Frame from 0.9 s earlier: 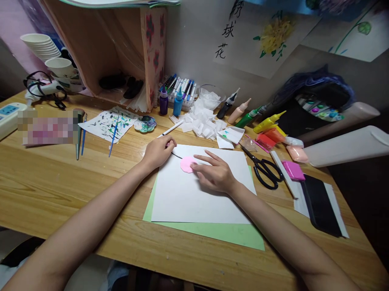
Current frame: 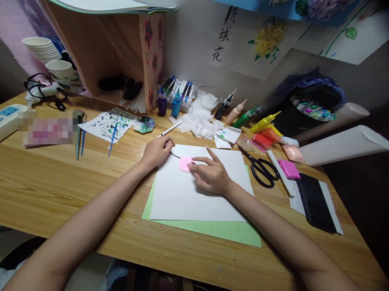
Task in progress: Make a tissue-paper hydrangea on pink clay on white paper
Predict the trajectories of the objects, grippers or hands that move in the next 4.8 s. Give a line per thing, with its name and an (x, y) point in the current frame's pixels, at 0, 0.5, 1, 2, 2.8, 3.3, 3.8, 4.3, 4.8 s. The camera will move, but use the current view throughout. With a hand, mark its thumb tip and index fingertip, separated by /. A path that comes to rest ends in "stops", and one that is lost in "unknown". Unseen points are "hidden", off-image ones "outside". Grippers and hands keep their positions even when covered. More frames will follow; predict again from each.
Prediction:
left hand: (171, 142)/(174, 146) (170, 142)/(174, 146) (170, 142)/(174, 146) (189, 151)/(195, 144) (165, 135)/(170, 134) (174, 146)/(179, 148) stops
right hand: (198, 173)/(187, 169) (195, 177)/(184, 167) (192, 178)/(182, 164) (200, 161)/(198, 150) (202, 158)/(200, 157) (194, 162)/(190, 160) (193, 163)/(189, 163) (195, 167)/(189, 166) (197, 164)/(190, 164)

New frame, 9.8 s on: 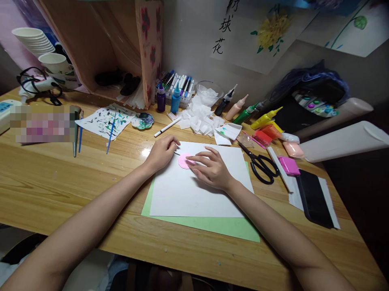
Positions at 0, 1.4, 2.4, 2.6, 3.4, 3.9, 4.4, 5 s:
small lump of pink clay: hidden (187, 156) (167, 141) stops
left hand: (174, 143)/(179, 146) (193, 158)/(192, 147) (172, 138)/(175, 135) stops
right hand: (195, 168)/(188, 168) (198, 161)/(196, 161) (191, 170)/(187, 167) (191, 171)/(188, 168) (194, 169)/(186, 166) (190, 175)/(184, 168) (194, 170)/(190, 170) (193, 169)/(189, 168)

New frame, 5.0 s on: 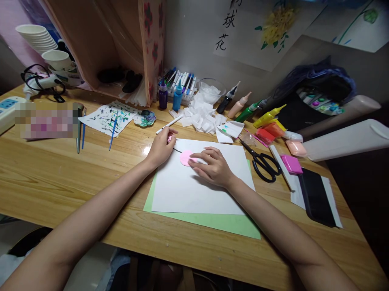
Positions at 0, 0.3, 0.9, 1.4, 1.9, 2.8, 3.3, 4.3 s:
small lump of pink clay: (170, 139) (169, 139) (170, 139) (170, 139) (189, 153) (167, 135) (176, 139) (176, 140)
left hand: (174, 136)/(177, 134) (174, 136)/(177, 134) (174, 136)/(177, 134) (175, 136)/(178, 134) (191, 148)/(191, 141) (171, 131)/(174, 128) (175, 138)/(180, 138) (175, 138)/(179, 138)
right hand: (195, 166)/(190, 165) (196, 167)/(190, 166) (197, 165)/(193, 168) (195, 167)/(187, 163) (199, 159)/(194, 149) (192, 160)/(192, 157) (187, 163)/(182, 161) (190, 165)/(183, 162)

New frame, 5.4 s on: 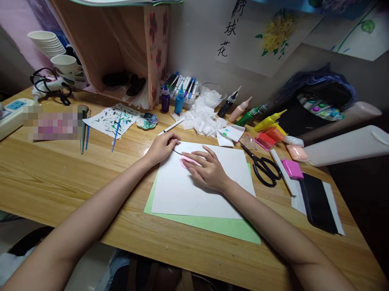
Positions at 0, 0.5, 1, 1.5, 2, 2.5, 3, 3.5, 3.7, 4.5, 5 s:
small lump of pink clay: hidden hidden hidden hidden (185, 151) (182, 145) (198, 162) (193, 161) (175, 136) hidden hidden
left hand: (176, 140)/(181, 141) (176, 140)/(180, 141) (177, 137)/(181, 142) (196, 168)/(189, 150) (190, 152)/(189, 150) (186, 147)/(188, 144) (203, 164)/(206, 152) (197, 158)/(198, 153) (179, 135)/(180, 133) (178, 139)/(182, 141) (179, 139)/(182, 141)
right hand: (190, 169)/(181, 164) (192, 168)/(185, 169) (205, 163)/(195, 157) (206, 165)/(198, 161) (203, 167)/(196, 160) (201, 164)/(195, 152) (203, 165)/(200, 160) (204, 164)/(202, 164) (205, 155)/(204, 154) (200, 161)/(192, 158) (200, 164)/(192, 158)

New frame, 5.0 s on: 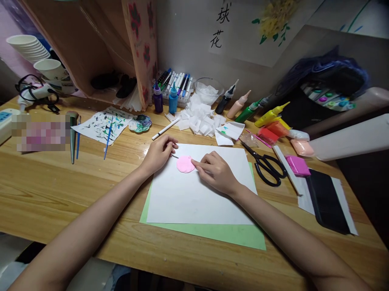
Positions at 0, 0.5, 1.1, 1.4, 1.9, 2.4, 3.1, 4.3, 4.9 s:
small lump of pink clay: hidden hidden hidden hidden hidden hidden (196, 167) (178, 154) (174, 153)
left hand: (173, 142)/(177, 144) (173, 142)/(177, 143) (173, 142)/(177, 144) (173, 142)/(177, 144) (173, 142)/(177, 144) (172, 141)/(177, 141) (199, 165)/(200, 156) (184, 149)/(181, 151) (182, 146)/(177, 150)
right hand: (198, 167)/(188, 161) (194, 168)/(188, 156) (191, 174)/(187, 156) (192, 173)/(189, 154) (191, 174)/(186, 157) (194, 170)/(189, 158) (197, 166)/(195, 167) (196, 174)/(190, 171) (197, 175)/(190, 173)

